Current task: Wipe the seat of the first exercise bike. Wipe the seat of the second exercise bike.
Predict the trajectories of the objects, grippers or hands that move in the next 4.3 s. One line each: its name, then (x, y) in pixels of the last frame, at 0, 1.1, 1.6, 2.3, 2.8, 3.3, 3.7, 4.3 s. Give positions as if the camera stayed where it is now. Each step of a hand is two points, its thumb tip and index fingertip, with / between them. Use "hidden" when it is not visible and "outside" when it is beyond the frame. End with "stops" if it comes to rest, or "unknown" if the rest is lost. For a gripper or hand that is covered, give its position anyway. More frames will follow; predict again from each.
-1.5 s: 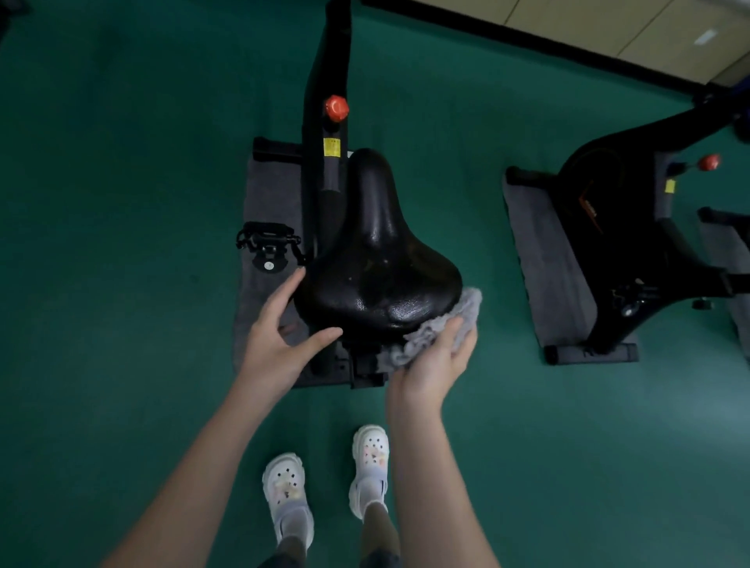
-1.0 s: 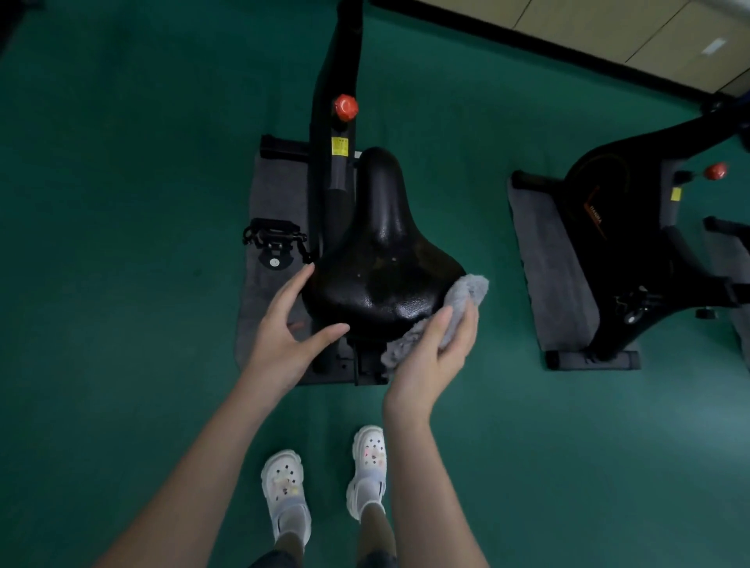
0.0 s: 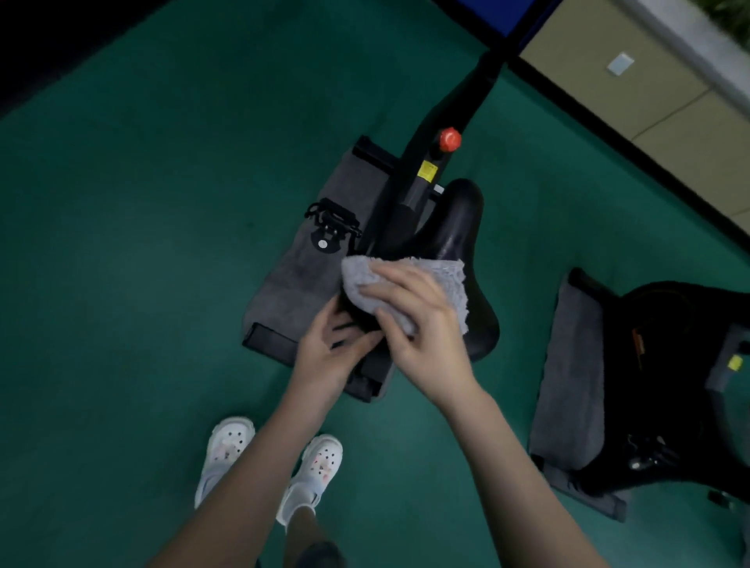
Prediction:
gray cleaning cloth: (412, 281) (368, 302) (389, 257) (460, 271) (507, 344) outside outside outside
left hand: (377, 336)/(348, 291) (426, 348)/(390, 330) (422, 347)/(342, 294) (414, 346)/(354, 254) (415, 336)/(409, 282) (716, 547)/(720, 467) outside outside
right hand: (379, 304)/(363, 290) (381, 340)/(367, 353) (351, 246)/(348, 251) (465, 291)/(459, 269) (503, 357)/(504, 336) outside outside outside

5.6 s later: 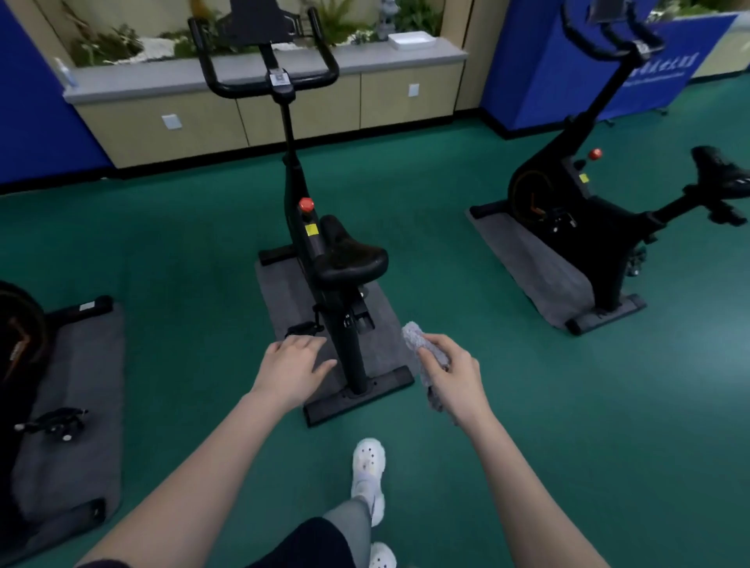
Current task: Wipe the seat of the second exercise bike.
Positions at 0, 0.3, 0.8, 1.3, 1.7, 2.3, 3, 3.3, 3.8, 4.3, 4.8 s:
gray cleaning cloth: (424, 349) (425, 289) (402, 245) (380, 233) (365, 244) (356, 247) (358, 245) (360, 251) (379, 266) (363, 247) (333, 252)
left hand: (335, 356)/(325, 333) (350, 306)/(337, 292) (346, 273)/(328, 265) (351, 264)/(315, 256) (354, 273)/(310, 265) (354, 264)/(315, 264) (351, 277)/(310, 275) (351, 276)/(310, 274) (351, 280)/(311, 273) (349, 277)/(310, 276) (352, 284)/(329, 286)
right hand: (421, 350)/(418, 338) (425, 290)/(420, 284) (403, 245)/(399, 243) (382, 233)/(379, 232) (368, 248)/(362, 245) (349, 260)/(338, 255) (359, 249)/(353, 244) (359, 258)/(352, 247) (379, 254)/(387, 245) (364, 252)/(359, 246) (335, 265)/(328, 270)

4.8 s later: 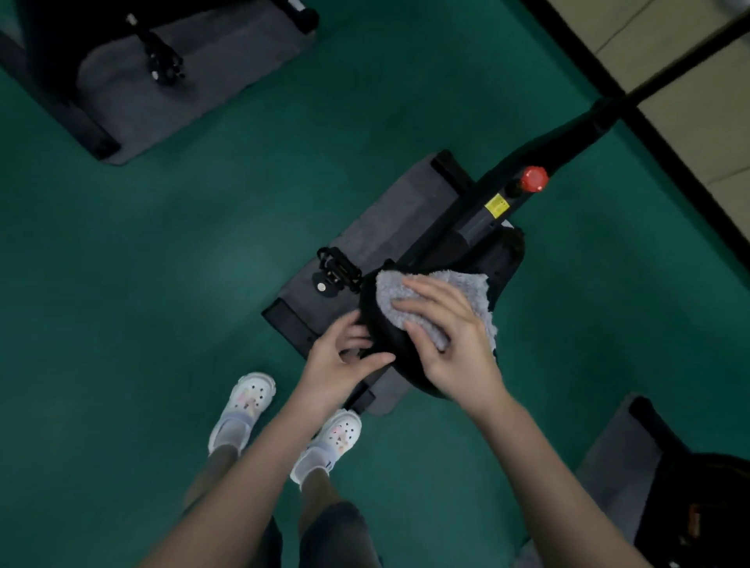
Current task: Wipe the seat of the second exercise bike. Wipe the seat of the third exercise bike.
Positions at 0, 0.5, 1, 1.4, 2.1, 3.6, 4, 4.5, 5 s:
gray cleaning cloth: (434, 300) (382, 282) (420, 272) (491, 245) (482, 276) (565, 436) outside outside outside
left hand: (390, 357)/(373, 312) (398, 362)/(379, 333) (395, 358)/(370, 314) (397, 349)/(383, 267) (439, 319)/(409, 261) (469, 353)/(465, 313) (640, 517)/(654, 445) outside outside
right hand: (406, 318)/(392, 306) (359, 282)/(354, 284) (384, 248)/(383, 252) (486, 256)/(484, 235) (474, 301)/(479, 271) (561, 439)/(559, 413) outside outside outside

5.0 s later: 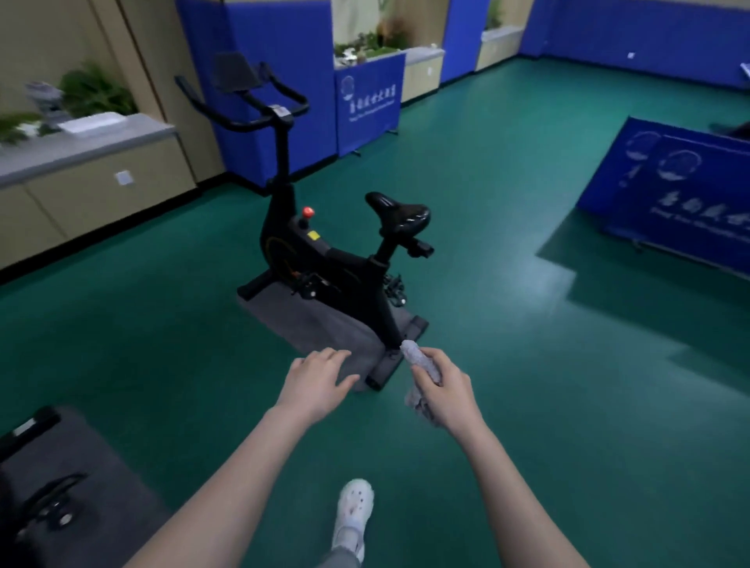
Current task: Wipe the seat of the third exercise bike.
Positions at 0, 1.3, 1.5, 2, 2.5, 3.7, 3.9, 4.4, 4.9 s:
gray cleaning cloth: (421, 367) (514, 203) (492, 198) (444, 192) (412, 212) (427, 208) (406, 206) (393, 198) (382, 202)
left hand: (358, 371)/(349, 346) (473, 216)/(458, 211) (457, 213)/(440, 209) (423, 209)/(405, 208) (419, 220)/(389, 220) (420, 225)/(391, 224) (421, 218)/(391, 223) stops
right hand: (415, 367)/(414, 353) (513, 200)/(506, 197) (491, 196)/(484, 194) (445, 193)/(439, 190) (425, 219)/(413, 211) (420, 203)/(414, 206) (398, 201)/(395, 208) (397, 199)/(388, 200) (382, 203)/(376, 208)

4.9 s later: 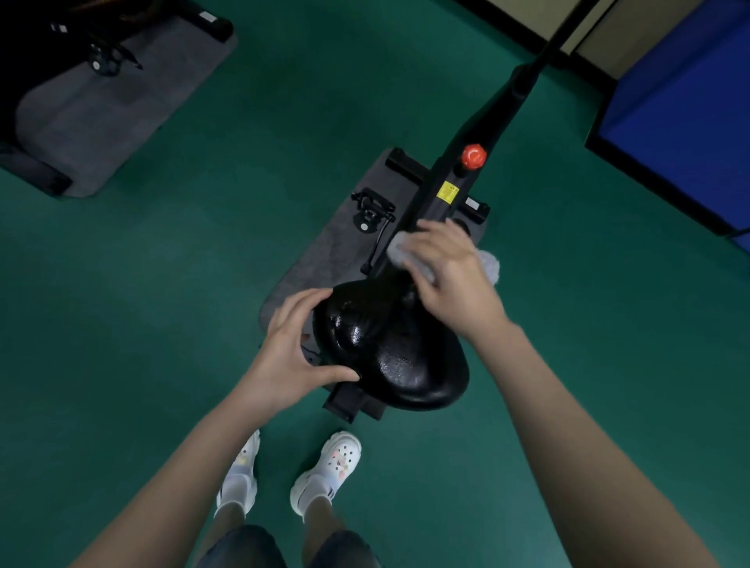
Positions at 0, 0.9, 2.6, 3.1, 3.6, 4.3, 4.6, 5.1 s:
gray cleaning cloth: (422, 259) (346, 309) (400, 378) (383, 373) (382, 405) (372, 400) (365, 410) (348, 403)
left hand: (361, 374)/(336, 291) (365, 375)/(322, 328) (332, 339)/(331, 292) (330, 336)/(331, 293) (333, 344)/(335, 291) (338, 359)/(330, 288) stops
right hand: (408, 257)/(405, 249) (312, 325)/(307, 320) (379, 373)/(400, 351) (372, 371)/(409, 372) (380, 402)/(410, 420) (364, 390)/(370, 384) (356, 402)/(364, 393) (339, 400)/(345, 390)

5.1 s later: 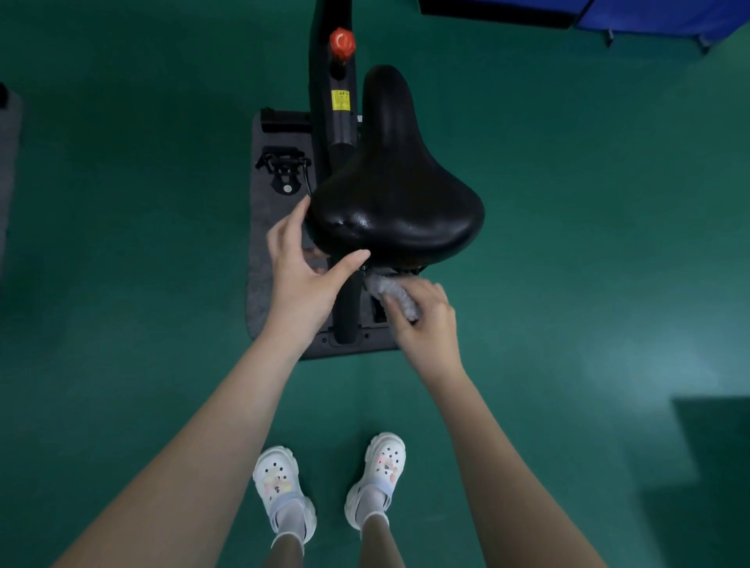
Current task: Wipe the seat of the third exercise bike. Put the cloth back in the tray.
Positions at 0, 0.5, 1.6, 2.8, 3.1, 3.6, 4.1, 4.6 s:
gray cleaning cloth: (396, 295) (390, 297) (467, 239) outside outside outside outside outside
left hand: (366, 249)/(313, 194) (365, 250)/(311, 194) (363, 247)/(310, 195) outside (733, 100)/(693, 77) outside outside outside
right hand: (387, 297)/(385, 288) (392, 301)/(378, 281) (461, 243)/(479, 227) outside outside outside outside outside

